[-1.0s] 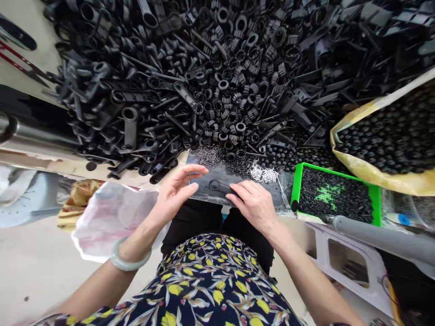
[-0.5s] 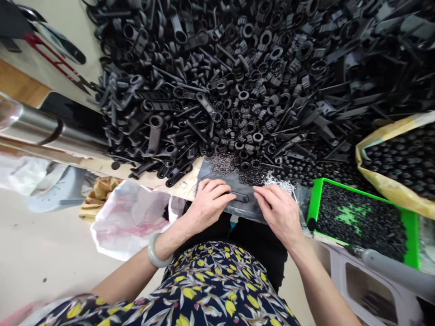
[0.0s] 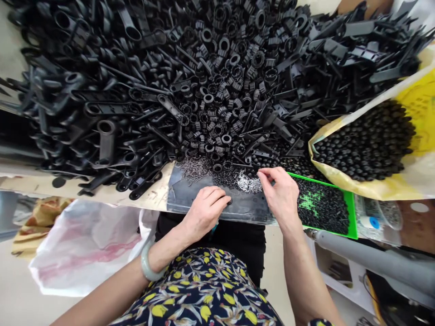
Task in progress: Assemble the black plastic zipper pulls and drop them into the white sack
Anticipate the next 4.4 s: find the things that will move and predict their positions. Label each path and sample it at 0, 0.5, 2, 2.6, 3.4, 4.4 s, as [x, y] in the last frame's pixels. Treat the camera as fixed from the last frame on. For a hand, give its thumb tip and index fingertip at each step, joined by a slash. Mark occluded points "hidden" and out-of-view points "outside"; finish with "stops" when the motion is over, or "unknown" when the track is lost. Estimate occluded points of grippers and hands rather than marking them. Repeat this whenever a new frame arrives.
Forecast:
left hand: [224, 204]/[232, 201] [224, 202]/[229, 197] [221, 202]/[226, 189] [230, 203]/[233, 200] stops
right hand: [261, 173]/[258, 173] [248, 168]/[250, 169] [224, 205]/[221, 199] [265, 162]/[261, 158] [280, 174]/[275, 171] [259, 190]/[258, 193]

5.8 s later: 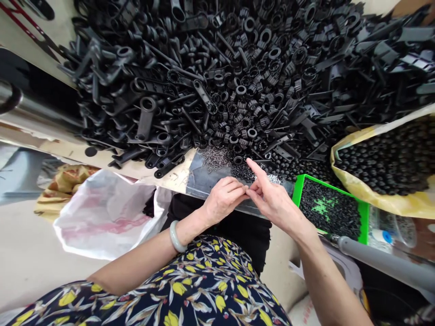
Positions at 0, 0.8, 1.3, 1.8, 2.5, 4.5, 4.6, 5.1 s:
black plastic zipper pull: hidden hidden hidden hidden hidden [133, 209] [133, 208] [147, 199]
grey electric screwdriver: [389, 264] [423, 262] [331, 208] [324, 203] [320, 196] outside stops
left hand: [248, 196]/[248, 193] [248, 197]/[252, 190] [248, 194]/[251, 193] [248, 194]/[249, 195] [248, 195]/[249, 194] [142, 204]/[141, 206] [141, 203]/[140, 205] [148, 201]/[147, 199]
right hand: [250, 190]/[248, 159] [326, 226]/[334, 208] [283, 193]/[287, 184] [277, 189]/[275, 184] [270, 185]/[276, 181] [286, 181]/[285, 184] [286, 180]/[285, 185] [283, 184]/[283, 186]

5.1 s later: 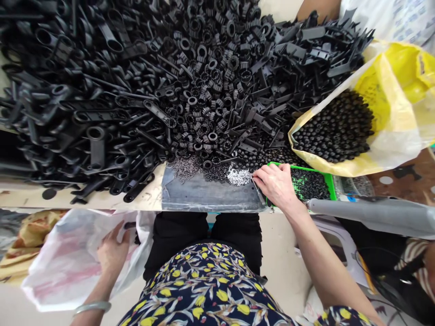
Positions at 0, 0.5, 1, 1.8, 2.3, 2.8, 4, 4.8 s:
left hand: [129, 227]/[128, 226] [130, 231]/[133, 225] [177, 217]/[185, 212] [249, 182]/[247, 185] [242, 173]/[242, 176] [253, 180]/[249, 184] [220, 173]/[217, 174] [210, 177]/[212, 177]
right hand: [254, 175]/[256, 177] [256, 173]/[258, 178] [253, 174]/[255, 177] [256, 183]/[258, 190] [256, 186]/[258, 193] [266, 177]/[267, 184] [249, 183]/[248, 185] [234, 179]/[232, 179]

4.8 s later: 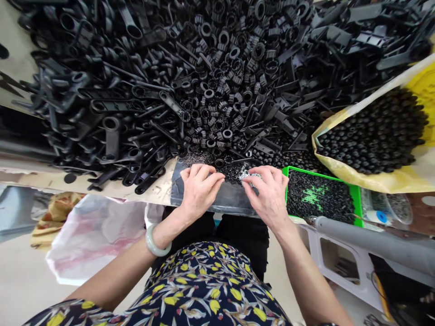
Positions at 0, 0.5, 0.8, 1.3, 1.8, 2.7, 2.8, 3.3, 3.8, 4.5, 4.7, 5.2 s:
left hand: [222, 177]/[224, 177] [235, 195]/[244, 194] [235, 191]/[244, 189] [227, 188]/[235, 184] [235, 187]/[241, 184] [204, 177]/[209, 176] [201, 178]/[205, 177] [134, 197]/[130, 193] [170, 182]/[174, 178] [192, 185]/[193, 183] [190, 186]/[185, 184] [195, 186]/[190, 187]
right hand: [247, 182]/[245, 182] [261, 192]/[259, 192] [250, 187]/[250, 187] [247, 182]/[244, 180] [253, 191]/[249, 189] [241, 160]/[239, 154] [236, 164]/[235, 156] [189, 171]/[186, 169] [181, 144]/[186, 145] [234, 195]/[230, 191] [218, 180]/[217, 179] [212, 176]/[212, 177]

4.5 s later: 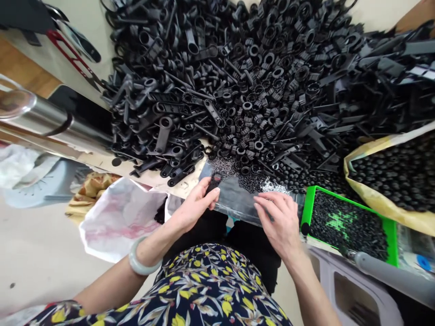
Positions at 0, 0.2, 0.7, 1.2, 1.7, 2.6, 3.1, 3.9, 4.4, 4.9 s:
black plastic zipper pull: [213, 185] [209, 185] [209, 187] [227, 201] [222, 196] [226, 196] [229, 198] [231, 203] stops
left hand: [222, 188]/[220, 185] [222, 188]/[215, 185] [225, 189]/[218, 189] [246, 208]/[241, 213] [240, 198]/[237, 203] [244, 198]/[242, 203] [249, 198]/[244, 204] [248, 204]/[245, 212] [251, 202]/[247, 209] [251, 201]/[247, 210]
right hand: [258, 204]/[255, 200] [244, 187]/[243, 186] [239, 182]/[239, 183] [249, 212]/[246, 210] [253, 194]/[251, 193] [251, 200]/[248, 200] [249, 204]/[249, 205] [252, 208]/[249, 206] stops

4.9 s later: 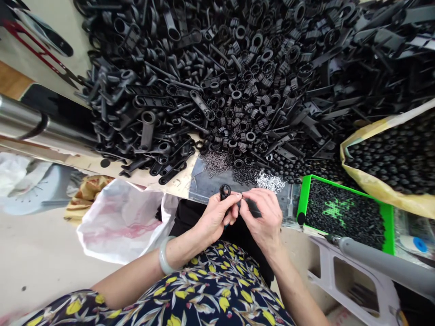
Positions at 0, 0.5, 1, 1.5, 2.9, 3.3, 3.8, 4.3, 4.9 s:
black plastic zipper pull: [224, 194] [228, 196] [233, 203] [232, 202] [231, 199] [231, 200] [228, 200] [233, 200] [232, 203]
left hand: [243, 194]/[240, 203] [247, 199]/[243, 209] [237, 214]/[241, 204] [240, 213]/[241, 205] [235, 210]/[236, 207] [237, 212]/[233, 208] [235, 214]/[234, 205] [241, 212]/[240, 193] [240, 214]/[238, 196]
right hand: [245, 201]/[242, 198] [247, 204]/[243, 201] [250, 209]/[247, 206] [240, 205]/[239, 202] [237, 201]/[238, 204] [238, 201]/[237, 205] [241, 214]/[227, 202] [235, 203]/[237, 200] [234, 205]/[237, 202]

